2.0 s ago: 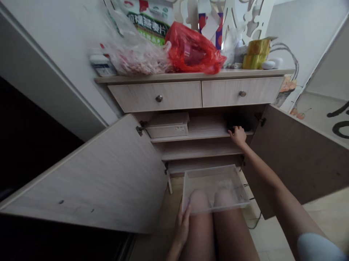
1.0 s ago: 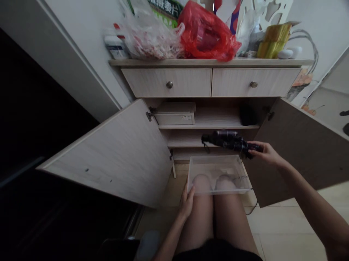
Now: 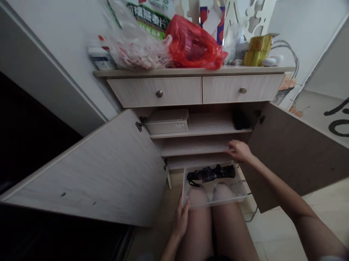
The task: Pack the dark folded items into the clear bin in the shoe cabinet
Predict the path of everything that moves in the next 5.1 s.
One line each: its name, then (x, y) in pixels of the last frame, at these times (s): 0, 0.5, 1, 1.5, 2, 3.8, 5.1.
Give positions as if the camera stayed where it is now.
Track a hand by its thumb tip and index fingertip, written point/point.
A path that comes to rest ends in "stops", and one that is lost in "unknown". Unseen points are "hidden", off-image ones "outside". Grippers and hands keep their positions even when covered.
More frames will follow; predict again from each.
navy folded umbrella: (238, 120) (238, 119) (234, 124) (225, 153) (213, 184) stops
dark patterned folded umbrella: (245, 121) (245, 121) (245, 121) (245, 121) (245, 121) (233, 136) (214, 195)
left hand: (188, 199)/(188, 192) (185, 199)/(187, 195) (186, 198)/(188, 192) (187, 198)/(188, 190) (188, 200)/(188, 191) (187, 199)/(188, 190) (183, 187)/(184, 180)
right hand: (226, 151)/(226, 148) (237, 125)/(237, 124) (239, 126)/(240, 125) (245, 159)/(241, 153) (233, 182)/(226, 177) (249, 144)/(248, 143) (235, 177)/(226, 178)

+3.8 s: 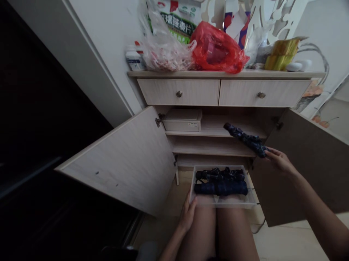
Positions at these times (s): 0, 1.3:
dark patterned folded umbrella: (246, 140) (221, 197)
left hand: (195, 196)/(196, 187) (193, 183)/(193, 177)
right hand: (263, 150)/(262, 149) (245, 182)/(235, 182)

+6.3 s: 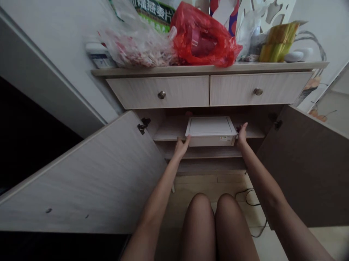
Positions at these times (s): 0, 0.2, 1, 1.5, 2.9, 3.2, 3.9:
white box-shaped cover: (211, 132) (210, 132) (209, 120) (209, 119) (209, 119) (209, 119) hidden
left cabinet door: (98, 181) (98, 181) (98, 181) (98, 181) hidden (133, 174) (176, 150)
right cabinet door: (311, 165) (311, 165) (311, 165) (311, 165) hidden (291, 168) (247, 146)
left hand: (190, 136)/(185, 136) (191, 142)/(186, 139) (195, 125)/(194, 127) (195, 123)/(194, 126) unknown
right hand: (244, 127)/(234, 128) (232, 137)/(235, 135) (225, 123)/(228, 123) (225, 120)/(227, 121) unknown

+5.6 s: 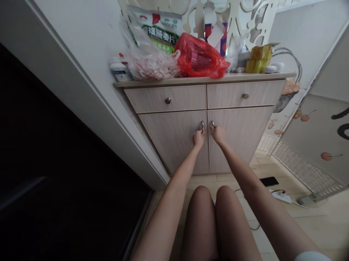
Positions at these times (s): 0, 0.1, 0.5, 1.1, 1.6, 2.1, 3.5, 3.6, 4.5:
left cabinet door: (178, 142) (178, 142) (178, 146) (178, 146) (178, 143) (179, 149) (119, 172) stops
right cabinet door: (237, 139) (237, 139) (239, 142) (239, 142) (236, 141) (239, 142) (294, 160) stops
left hand: (204, 133)/(206, 134) (204, 134)/(205, 134) (190, 145)/(191, 136) (196, 147)/(197, 139) (205, 129)/(203, 127) (199, 143)/(201, 143) unknown
right hand: (211, 127)/(214, 130) (212, 128)/(215, 128) (225, 144)/(224, 129) (226, 142)/(222, 132) (211, 129)/(213, 124) (219, 141)/(218, 139) (304, 189)/(314, 173) (273, 171)/(282, 160) unknown

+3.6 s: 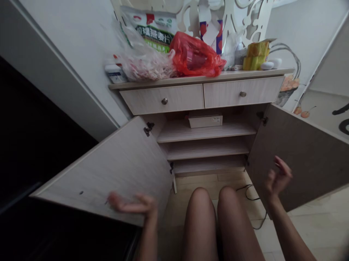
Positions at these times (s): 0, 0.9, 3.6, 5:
white box-shaped cover: (206, 120) (202, 120) (172, 126) (172, 127)
left hand: (137, 191)/(110, 189) (194, 127)/(193, 119) (176, 129)/(173, 126) (176, 129)/(173, 126)

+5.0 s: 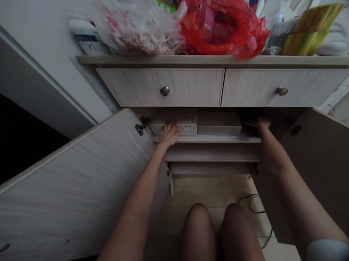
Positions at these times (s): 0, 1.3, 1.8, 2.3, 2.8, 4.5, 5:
left cabinet door: (90, 187) (90, 187) (108, 191) (161, 173) (180, 158) stops
right cabinet door: (319, 174) (319, 174) (308, 171) (292, 167) (268, 160) stops
left hand: (178, 128)/(175, 123) (151, 177)/(148, 155) (39, 254)/(44, 246) (160, 209)/(163, 202) (209, 155)/(210, 156) (208, 166)/(201, 182) (197, 129)/(206, 149)

